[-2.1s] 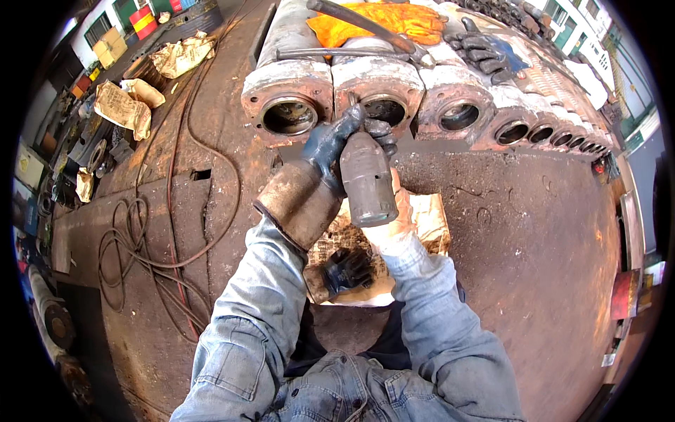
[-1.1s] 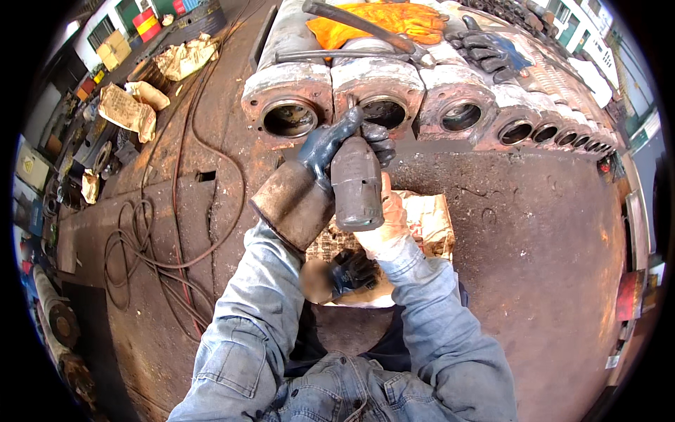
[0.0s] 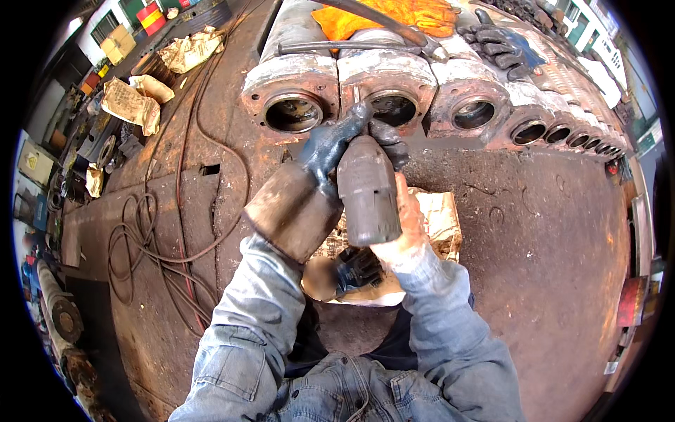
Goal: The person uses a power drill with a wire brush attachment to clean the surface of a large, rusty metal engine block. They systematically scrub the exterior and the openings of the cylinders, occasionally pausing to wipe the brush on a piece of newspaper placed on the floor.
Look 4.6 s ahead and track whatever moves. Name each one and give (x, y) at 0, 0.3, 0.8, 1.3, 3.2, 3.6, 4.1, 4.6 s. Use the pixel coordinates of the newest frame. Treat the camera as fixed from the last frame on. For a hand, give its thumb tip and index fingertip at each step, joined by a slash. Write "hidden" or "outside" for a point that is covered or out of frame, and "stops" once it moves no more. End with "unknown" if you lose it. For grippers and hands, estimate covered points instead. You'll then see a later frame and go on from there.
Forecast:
cordless impact drill: (368, 191) (372, 208) (401, 213) (389, 202) (375, 201) (378, 201) (383, 204) (414, 218)
metal drill bit attachment: (356, 97) (366, 107) (379, 122) (389, 134) (379, 135) (384, 134) (384, 136) (408, 139)
left hand: (363, 109)/(387, 136) (359, 127)/(382, 153) (410, 155)/(419, 172) (391, 143)/(400, 159) unknown
right hand: (375, 191)/(365, 177) (385, 201)/(369, 193) (396, 234)/(414, 204) (390, 223)/(408, 193) (380, 222)/(397, 195) (380, 222)/(399, 198) (385, 228)/(402, 199) (400, 234)/(417, 207)

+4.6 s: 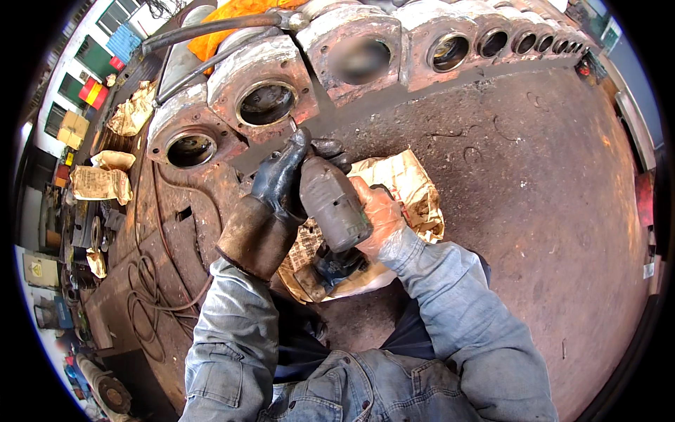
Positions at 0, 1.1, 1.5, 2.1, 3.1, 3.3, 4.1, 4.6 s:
cordless impact drill: (333, 203) (374, 148) (384, 149) (369, 160) (345, 162) (360, 163) (381, 150) (388, 148)
metal drill bit attachment: (293, 126) (340, 97) (345, 97) (337, 101) (330, 102) (339, 103) (369, 95) (371, 95)
left hand: (301, 128)/(328, 146) (264, 63)/(272, 35) (272, 60)/(276, 33) (265, 63)/(269, 40) (265, 59)/(269, 35) (265, 59)/(269, 35) (272, 56)/(280, 34) (271, 55)/(285, 33)
right hand: (330, 223)/(341, 188) (395, 142)/(375, 131) (360, 168)/(371, 139) (366, 160)/(359, 142) (342, 182)/(352, 154) (353, 171)/(358, 151) (375, 148)/(377, 129) (400, 143)/(391, 130)

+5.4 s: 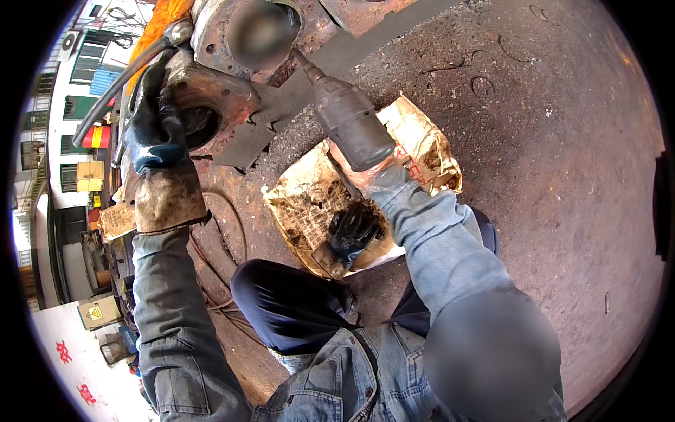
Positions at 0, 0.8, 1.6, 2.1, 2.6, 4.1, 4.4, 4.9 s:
cordless impact drill: (351, 122) (351, 121) (367, 91) (400, 73) (384, 83) (403, 76) (383, 82) (391, 74)
metal drill bit attachment: (306, 64) (309, 66) (319, 26) (334, 20) (324, 24) (331, 19) (325, 24) (323, 20)
right hand: (322, 137)/(324, 95) (369, 110)/(350, 100) (325, 118)/(332, 95) (360, 99)/(360, 84) (348, 106)/(357, 76) (368, 108)/(366, 86) (364, 91)/(367, 72) (357, 102)/(365, 77)

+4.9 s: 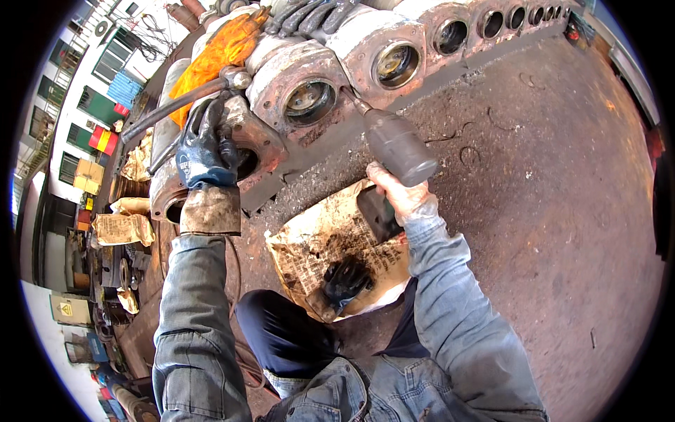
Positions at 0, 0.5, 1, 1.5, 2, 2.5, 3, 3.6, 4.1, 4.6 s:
cordless impact drill: (400, 149) (419, 146) (437, 143) (425, 142) (441, 126) (429, 133) (436, 131) (447, 161) (402, 196) (395, 211)
metal drill bit attachment: (356, 100) (368, 88) (392, 80) (381, 79) (386, 74) (380, 74) (383, 74) (371, 111) (326, 172) (330, 201)
left hand: (222, 129)/(222, 103) (225, 131)/(223, 102) (230, 125)/(228, 101) (227, 127)/(226, 100) (230, 125)/(227, 98) (226, 128)/(228, 99) (226, 128)/(225, 101) (336, 96)/(360, 112) (285, 142)/(313, 149) (301, 177)/(315, 181)
right hand: (373, 167)/(381, 149) (386, 166)/(388, 147) (402, 157)/(398, 139) (390, 160)/(393, 141) (427, 140)/(422, 124) (395, 156)/(399, 140) (404, 152)/(409, 140) (424, 194)/(419, 177) (397, 233)/(387, 216) (394, 246)/(383, 223)

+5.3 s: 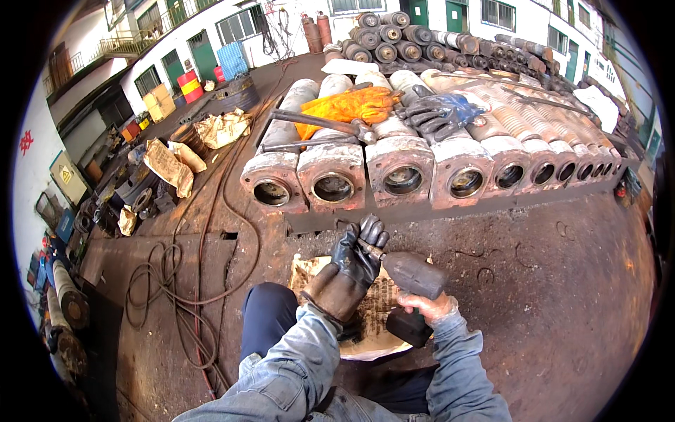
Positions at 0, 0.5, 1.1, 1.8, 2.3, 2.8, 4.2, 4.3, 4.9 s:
cordless impact drill: (413, 277) (418, 274) (416, 274) (410, 273) (407, 276) (404, 274) (435, 247) stops
metal drill bit attachment: (370, 249) (371, 246) (360, 248) (372, 249) (371, 250) (371, 240) hidden hidden (342, 186)
left hand: (351, 225)/(358, 226) (348, 226)/(366, 218) (343, 230)/(357, 222) (357, 225)/(368, 218) (371, 236)/(380, 227) (376, 257)/(382, 251) (360, 215)/(360, 209) (364, 209)/(362, 200) (343, 197)/(334, 192)
right hand: (403, 301)/(400, 284) (404, 297)/(403, 285) (402, 297)/(401, 285) (396, 296)/(395, 283) (394, 299)/(393, 284) (382, 297)/(384, 262) (411, 265)/(414, 254) (412, 265)/(415, 253) (411, 261)/(414, 247)

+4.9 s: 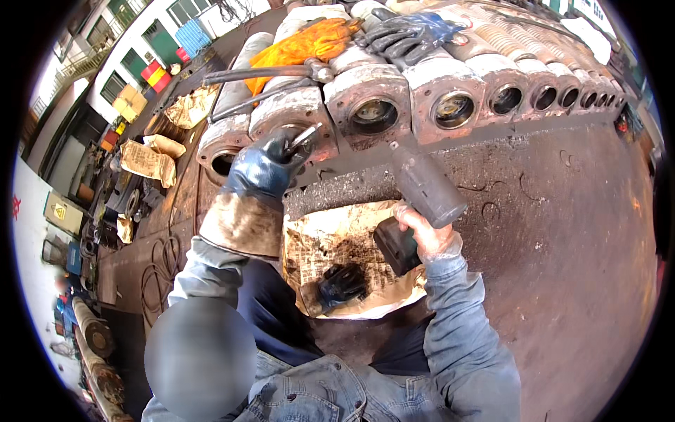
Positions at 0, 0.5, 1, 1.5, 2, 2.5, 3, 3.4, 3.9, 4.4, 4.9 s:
cordless impact drill: (427, 190) (453, 183) (417, 204) (410, 205) (429, 193) (451, 182) (455, 185) (458, 189) (465, 185) (449, 192) (456, 193)
metal drill bit attachment: (305, 136) (339, 149) (371, 158) (366, 163) (381, 132) (427, 128) (430, 134) (433, 136) stops
left hand: (308, 148)/(299, 145) (357, 154)/(381, 176) (363, 124)/(390, 127) (359, 136)/(386, 139) (380, 125)/(383, 133) (372, 96)/(370, 63) stops
right hand: (400, 214)/(403, 195) (426, 205)/(427, 184) (400, 234)/(398, 219) (393, 234)/(389, 200) (399, 213)/(402, 195) (425, 197)/(434, 187) (428, 198)/(439, 187) (429, 201)/(435, 193) (439, 196)/(439, 185) (454, 190)/(447, 178) (424, 197)/(429, 186)

